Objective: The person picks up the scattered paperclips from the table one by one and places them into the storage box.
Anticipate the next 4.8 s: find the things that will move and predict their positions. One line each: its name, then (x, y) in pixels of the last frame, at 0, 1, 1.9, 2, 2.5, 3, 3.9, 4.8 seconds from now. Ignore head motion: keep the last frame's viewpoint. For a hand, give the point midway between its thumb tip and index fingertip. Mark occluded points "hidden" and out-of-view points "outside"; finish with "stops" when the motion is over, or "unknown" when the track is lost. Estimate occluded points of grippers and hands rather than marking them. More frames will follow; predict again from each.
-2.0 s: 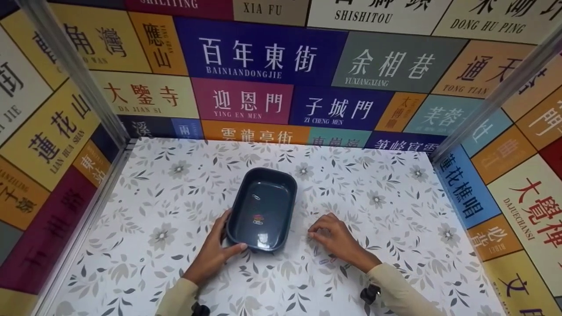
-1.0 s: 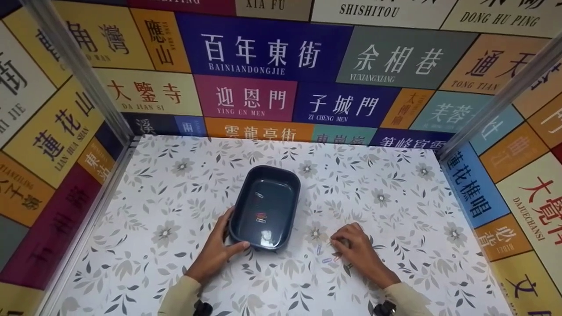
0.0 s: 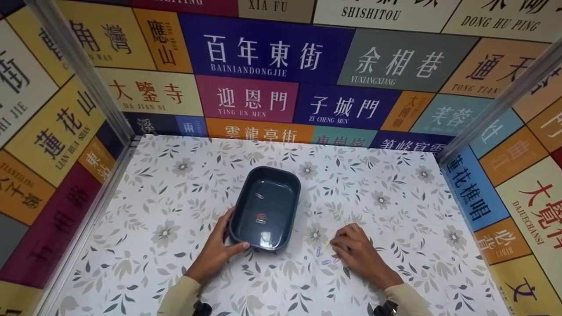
yellow paperclip: (328, 243) (326, 242) (318, 240) (315, 238) (307, 234) (298, 228) (285, 226) (271, 225)
right hand: (336, 241) (336, 240) (327, 235) (326, 235) (315, 230) (307, 223) (294, 222) (282, 221)

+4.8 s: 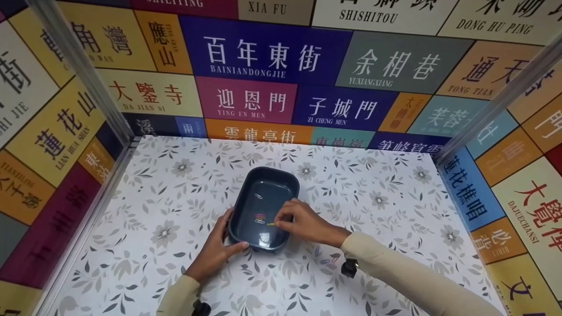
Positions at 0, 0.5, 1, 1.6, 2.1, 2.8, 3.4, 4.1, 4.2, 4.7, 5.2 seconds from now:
yellow paperclip: (270, 225) (264, 223) (260, 223) (251, 227) (246, 228) (242, 231) hidden hidden hidden hidden hidden
right hand: (281, 221) (274, 218) (270, 218) (262, 221) (256, 221) (250, 225) (254, 220) (275, 212) (277, 212) (290, 212) (307, 212)

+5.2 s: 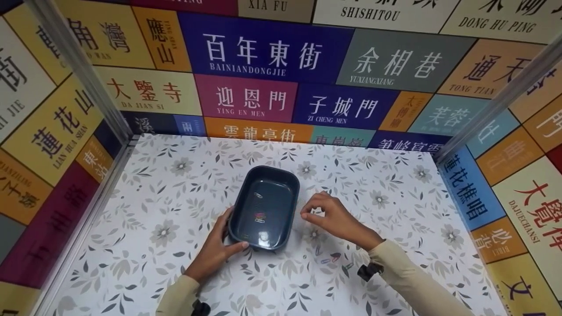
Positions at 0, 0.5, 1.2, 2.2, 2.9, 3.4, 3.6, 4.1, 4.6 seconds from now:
pink paperclip: (334, 259) (334, 259) (334, 259) (334, 259) (334, 258) (334, 253) (335, 249) (334, 243) (330, 239)
right hand: (307, 211) (329, 215) (342, 234) (342, 251) (343, 253) (344, 249) (344, 245) (343, 239) (337, 234)

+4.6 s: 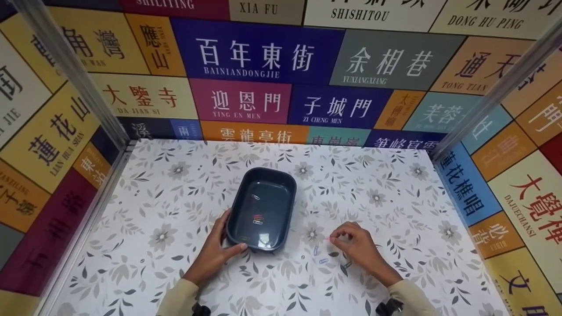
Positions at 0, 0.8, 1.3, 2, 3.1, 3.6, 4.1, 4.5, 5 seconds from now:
pink paperclip: (327, 239) (318, 232) (307, 227) (295, 222) (274, 221) (266, 225) (261, 230) stops
right hand: (335, 234) (326, 225) (316, 222) (305, 216) (284, 215) (276, 219) (267, 223) (262, 227) (267, 224)

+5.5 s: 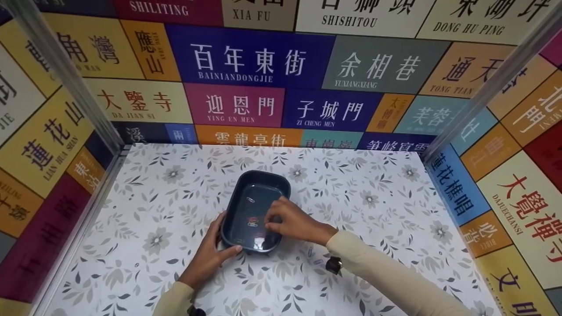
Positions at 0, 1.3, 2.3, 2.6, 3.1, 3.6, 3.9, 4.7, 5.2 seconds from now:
right hand: (272, 222) (300, 234) (314, 239) (316, 241) (315, 243) (315, 245) (317, 245) (320, 240) (316, 237)

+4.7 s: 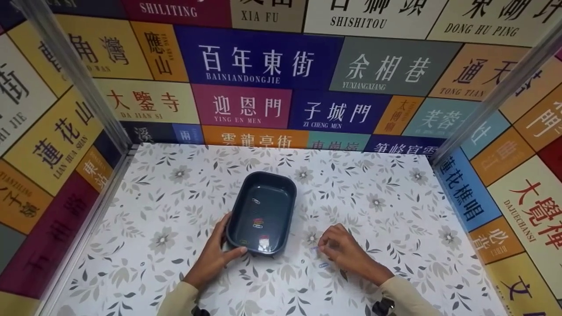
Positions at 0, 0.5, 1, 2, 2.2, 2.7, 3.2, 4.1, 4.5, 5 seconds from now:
blue paperclip: (316, 250) (312, 246) (304, 240) (287, 231) (284, 231) (278, 231) (272, 231) (267, 225) (263, 221) (257, 222)
right hand: (326, 243) (322, 240) (312, 234) (298, 226) (295, 226) (289, 226) (283, 224) (277, 219) (274, 214) (267, 216)

